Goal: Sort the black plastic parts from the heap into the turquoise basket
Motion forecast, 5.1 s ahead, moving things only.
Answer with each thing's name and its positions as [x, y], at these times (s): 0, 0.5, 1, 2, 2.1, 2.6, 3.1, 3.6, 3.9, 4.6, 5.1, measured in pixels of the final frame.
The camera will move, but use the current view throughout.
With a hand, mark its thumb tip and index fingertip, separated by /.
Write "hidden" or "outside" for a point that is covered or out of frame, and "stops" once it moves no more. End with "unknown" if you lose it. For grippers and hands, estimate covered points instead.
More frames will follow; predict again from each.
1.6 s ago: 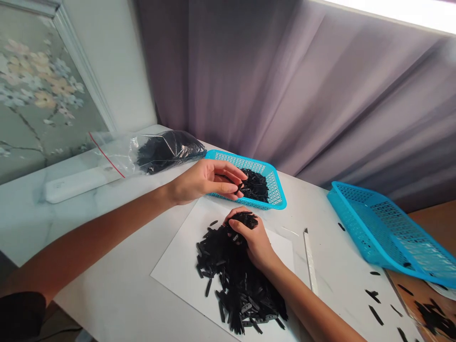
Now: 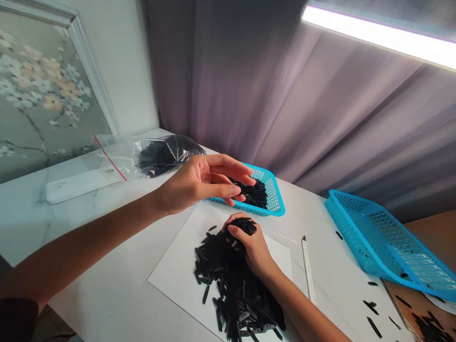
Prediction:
small black plastic strip: [241, 191] [244, 195] [243, 187] [238, 181] hidden hidden hidden hidden hidden hidden hidden
small black plastic strip: [212, 229] [212, 229] [212, 229] [212, 229] [212, 229] [211, 229] [217, 220] [232, 195] [236, 187] [237, 180] [239, 173]
left hand: [243, 193]/[252, 175] [246, 198]/[254, 183] [244, 187]/[248, 177] [239, 176]/[235, 174] [227, 170]/[229, 170] [209, 225]/[215, 229] [211, 216]/[217, 221] [232, 197]/[240, 189] [234, 190]/[244, 176] [236, 183]/[238, 167] [235, 176]/[231, 162]

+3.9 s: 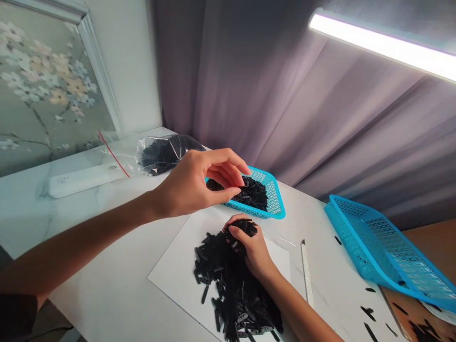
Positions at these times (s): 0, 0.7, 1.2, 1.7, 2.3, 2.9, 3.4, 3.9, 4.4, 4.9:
small black plastic strip: [242, 188] [244, 181] [245, 174] hidden hidden hidden hidden hidden hidden hidden
small black plastic strip: hidden hidden hidden hidden [239, 209] [248, 199] [253, 200] [256, 203] [258, 203] [258, 206]
left hand: [238, 190]/[249, 177] [241, 184]/[244, 168] [240, 177]/[236, 163] [233, 229]/[237, 224] [237, 208]/[237, 204] [244, 198]/[244, 195] [250, 199]/[249, 195] [252, 207]/[250, 199] [253, 208]/[252, 196] [255, 211]/[254, 202]
right hand: [228, 225]/[229, 225] [228, 226]/[228, 225] [228, 226]/[229, 225] [227, 226]/[230, 225] [236, 219]/[237, 220] [235, 220]/[236, 221] [234, 221]/[235, 221] [234, 220]/[235, 221] [234, 220]/[235, 221] [221, 234]/[223, 231]

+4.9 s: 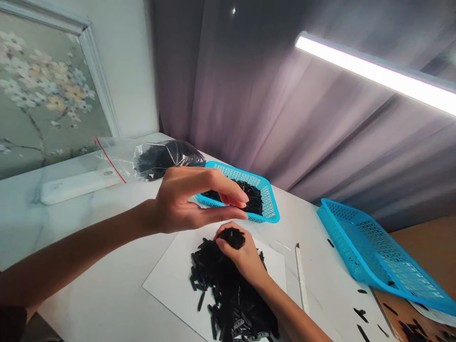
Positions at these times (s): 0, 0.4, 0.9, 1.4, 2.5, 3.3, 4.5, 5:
small black plastic strip: [252, 211] [256, 220] [245, 228] [252, 220] [264, 241] [267, 246] [447, 239] hidden
left hand: [249, 216]/[247, 207] [251, 223]/[254, 222] [247, 223]/[252, 199] [256, 227]/[254, 212] [267, 246]/[265, 249] [267, 249]/[265, 252] [223, 270]/[237, 255] [207, 278]/[233, 258]
right hand: [217, 239]/[219, 236] [197, 291]/[201, 242] [252, 229]/[235, 221] [253, 219]/[250, 228] [269, 238]/[269, 247] [272, 242]/[269, 253] [435, 232]/[379, 248] unknown

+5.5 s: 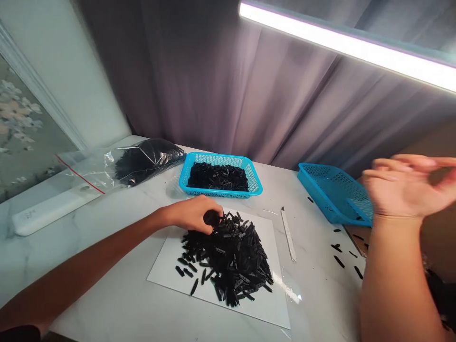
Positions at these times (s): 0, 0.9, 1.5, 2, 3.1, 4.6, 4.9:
left hand: [210, 230]/[219, 227] [210, 238]/[217, 220] [223, 223]/[227, 212] [236, 209]/[234, 211] [229, 226]/[231, 221] [222, 201]/[229, 188] [222, 203]/[228, 191]

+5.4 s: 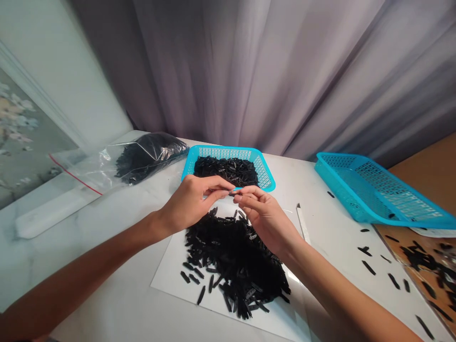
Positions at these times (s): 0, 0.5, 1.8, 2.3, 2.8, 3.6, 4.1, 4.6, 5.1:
few black plastic strips: [236, 193] [241, 194] [246, 195] [246, 194] [249, 198] [247, 201] [244, 202] [245, 199] [238, 201]
left hand: [228, 192]/[236, 190] [235, 196]/[228, 192] [234, 203]/[241, 210] [232, 201]/[237, 206] [235, 207]/[240, 211] [235, 206]/[244, 213] [237, 207]/[241, 214] [221, 180]/[222, 188] [217, 175]/[217, 175]
right hand: [236, 197]/[242, 193] [243, 195]/[252, 194] [251, 193]/[250, 189] [259, 190]/[250, 183] [257, 191]/[254, 203] [249, 194]/[247, 206] [245, 197]/[245, 207] [245, 204]/[241, 183] [240, 201]/[240, 191]

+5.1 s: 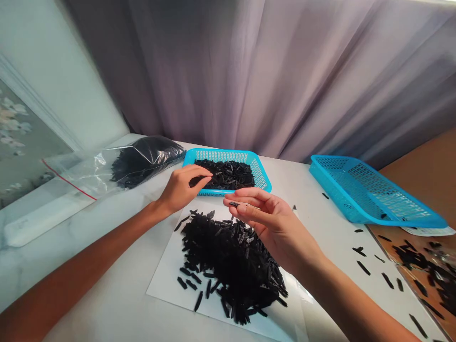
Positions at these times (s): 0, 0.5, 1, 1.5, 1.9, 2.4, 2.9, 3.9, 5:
few black plastic strips: [234, 204] [238, 203] [246, 209] [247, 212] [247, 215] [247, 217] [247, 219] [245, 221] [244, 201]
left hand: [213, 178]/[214, 178] [232, 202]/[231, 203] [231, 201]/[230, 200] [232, 206]/[238, 201] [234, 213]/[236, 214] [234, 215]/[248, 211] [234, 217]/[247, 215] [235, 222]/[243, 231] [216, 183]/[213, 181]
right hand: [236, 204]/[237, 194] [243, 201]/[243, 189] [250, 214]/[239, 187] [252, 223]/[237, 189] [254, 223]/[238, 187] [253, 222]/[235, 188] [251, 224]/[233, 190] [243, 224]/[225, 188] [239, 202]/[231, 182]

